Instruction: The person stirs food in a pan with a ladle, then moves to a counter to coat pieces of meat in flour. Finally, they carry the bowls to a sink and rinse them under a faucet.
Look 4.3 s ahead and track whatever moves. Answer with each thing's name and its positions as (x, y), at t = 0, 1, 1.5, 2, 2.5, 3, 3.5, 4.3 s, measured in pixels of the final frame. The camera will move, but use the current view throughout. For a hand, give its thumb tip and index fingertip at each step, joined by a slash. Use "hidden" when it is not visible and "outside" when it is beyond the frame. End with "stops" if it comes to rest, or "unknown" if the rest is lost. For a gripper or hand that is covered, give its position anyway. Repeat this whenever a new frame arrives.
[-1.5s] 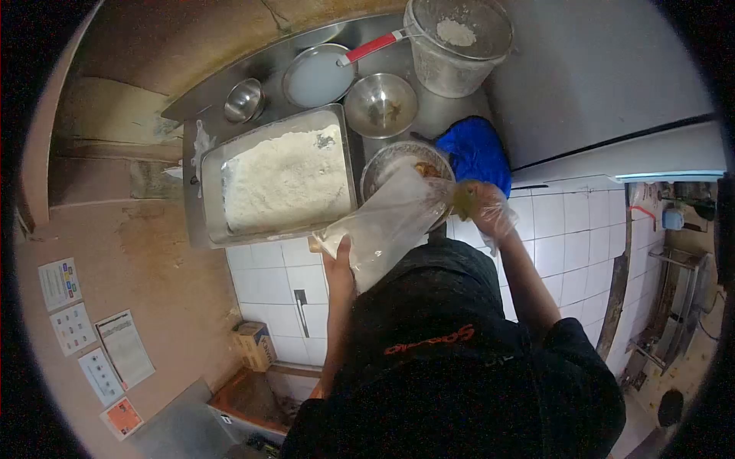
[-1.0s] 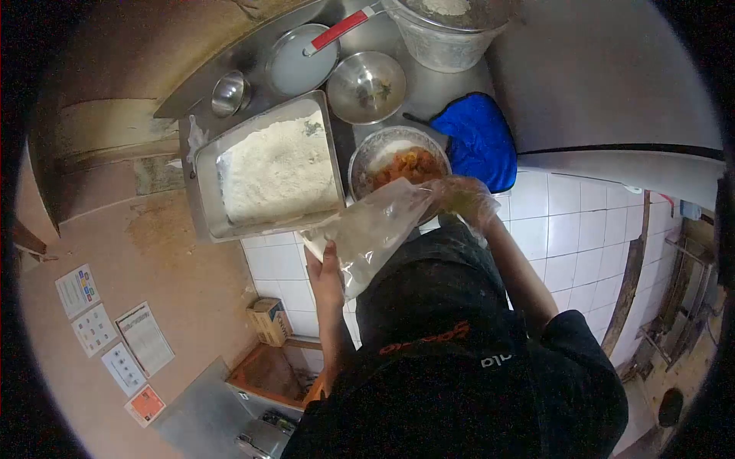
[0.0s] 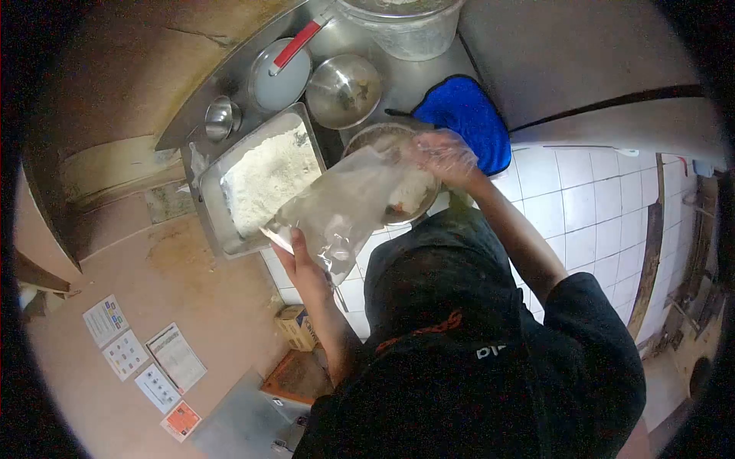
clear plastic flour bag: (345, 207) (320, 222) (213, 236) (177, 228) (203, 206) (202, 205) (190, 220) (270, 283)
left hand: (295, 228)/(278, 219) (302, 248)/(310, 224) (180, 260)/(185, 262) (129, 239)/(134, 248) (149, 214)/(156, 220) (147, 215)/(157, 223) (164, 225)/(177, 232) (274, 315)/(266, 304)
right hand: (404, 150)/(411, 150) (284, 198)/(292, 182) (247, 178)/(260, 175) (236, 191)/(247, 191) (258, 186)/(270, 185) (256, 174)/(264, 167) (286, 158)/(291, 165) (269, 209)/(278, 224)

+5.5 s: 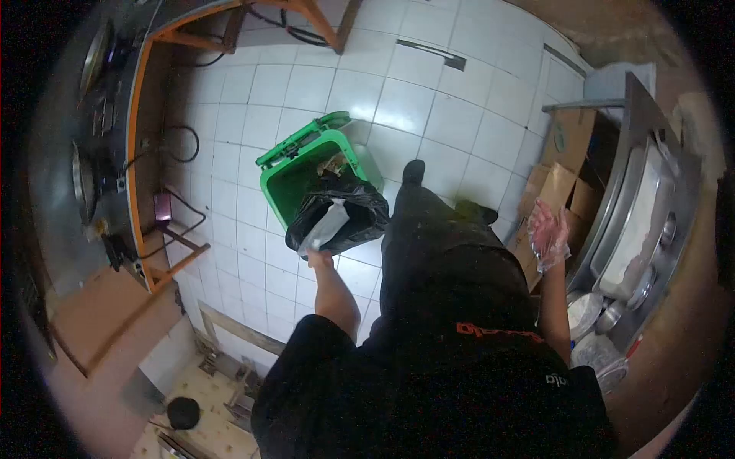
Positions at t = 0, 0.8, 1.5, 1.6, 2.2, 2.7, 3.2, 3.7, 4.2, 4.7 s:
rectangular steel tray of flour: (634, 218) (634, 218) (634, 218) (634, 218) (631, 231) (631, 223) (622, 201) (634, 236) stops
steel bowl of meat pieces: (583, 316) (583, 316) (583, 316) (583, 316) (579, 322) (572, 315) (561, 304) (564, 312) (564, 314) (576, 313)
left hand: (312, 243)/(314, 241) (341, 237)/(320, 244) (339, 197)/(330, 208) (361, 181)/(346, 181) (640, 220)/(633, 213) (637, 206)/(634, 199) (625, 183)/(622, 177) (640, 263)/(642, 263) (600, 311)/(605, 307) (609, 290)/(611, 289)
right hand: (564, 205)/(540, 199) (576, 267)/(565, 257) (568, 288)/(562, 284) (571, 306)/(563, 303) (571, 329)/(576, 331) (571, 321)/(572, 320) (565, 296)/(573, 303) (565, 310)/(571, 314) (572, 305)/(575, 311) (584, 315)/(586, 321)

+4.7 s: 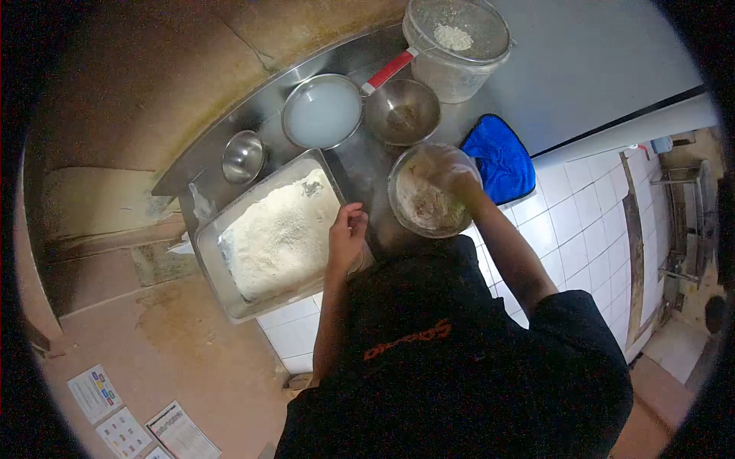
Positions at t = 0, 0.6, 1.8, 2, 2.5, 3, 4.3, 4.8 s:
left hand: (364, 214)/(358, 203) (354, 214)/(338, 212) (239, 303)/(237, 305) (247, 295)/(244, 296) (256, 291)/(253, 293) stops
right hand: (424, 172)/(425, 146) (401, 185)/(401, 161) (298, 220)/(296, 214) (308, 216)/(303, 210) (330, 205)/(326, 190) (444, 194)/(440, 179) (402, 204)/(393, 169) (425, 186)/(415, 159)

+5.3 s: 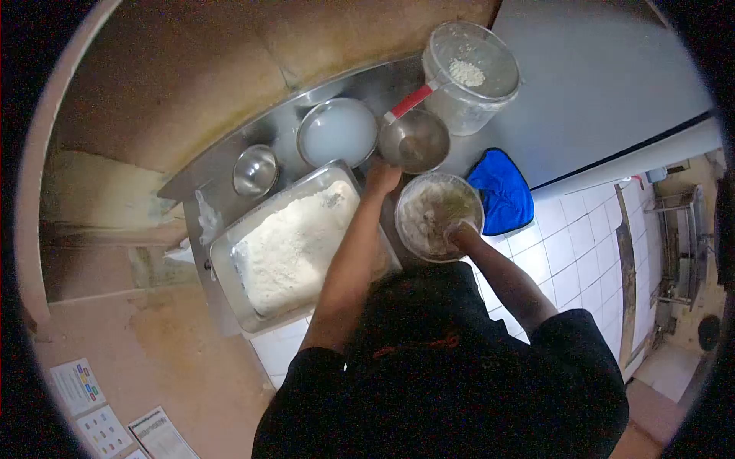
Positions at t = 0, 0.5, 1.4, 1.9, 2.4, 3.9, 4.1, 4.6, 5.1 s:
medium empty steel bowl: (413, 141) (412, 145) (327, 118) (324, 121) (344, 139) (376, 181) (360, 172) (394, 137) (410, 129)
steel bowl of meat pieces: (439, 217) (441, 216) (425, 203) stops
left hand: (397, 163)/(389, 155) (391, 163)/(396, 166) (313, 136)/(294, 117) (318, 136)/(307, 137) (331, 167)/(320, 162) (369, 210)/(364, 204) (351, 203)/(355, 202) (382, 154)/(384, 160) (399, 148)/(404, 151)
right hand: (434, 223)/(437, 196) (448, 215)/(446, 186) (411, 199)/(410, 174) (406, 198)/(406, 177) (415, 191)/(405, 180) (425, 205)/(420, 189) (412, 205)/(414, 187) (423, 214)/(420, 199) (403, 212)/(403, 199)

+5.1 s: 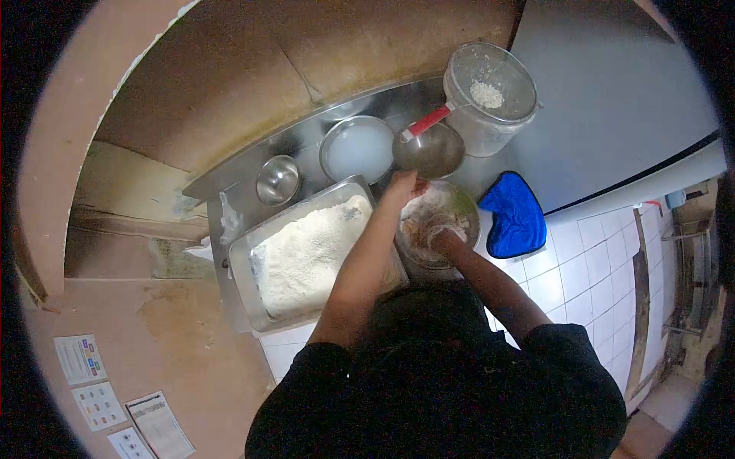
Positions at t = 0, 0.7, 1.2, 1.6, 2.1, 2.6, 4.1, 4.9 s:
steel bowl of meat pieces: (436, 224) (445, 242) (446, 244) stops
left hand: (416, 168)/(421, 171) (372, 235)/(366, 222) (330, 288)/(325, 282) stops
right hand: (417, 230)/(418, 217) (433, 245)/(426, 227) (439, 241)/(432, 228) (435, 253)/(426, 239) (441, 242)/(427, 230) (438, 241)/(433, 226) (437, 243)/(434, 231) (460, 231)/(451, 224)

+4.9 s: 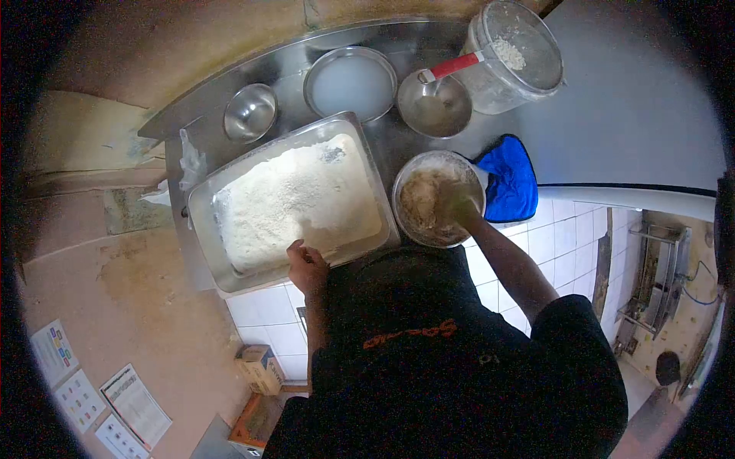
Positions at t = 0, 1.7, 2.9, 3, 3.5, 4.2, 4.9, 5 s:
right hand: (450, 187)/(441, 177) (458, 189)/(441, 184) (459, 197)/(451, 181) (447, 201)/(440, 184) (438, 186)/(432, 174) (432, 193)/(432, 180) (424, 190)/(422, 177) (422, 194)/(421, 181)

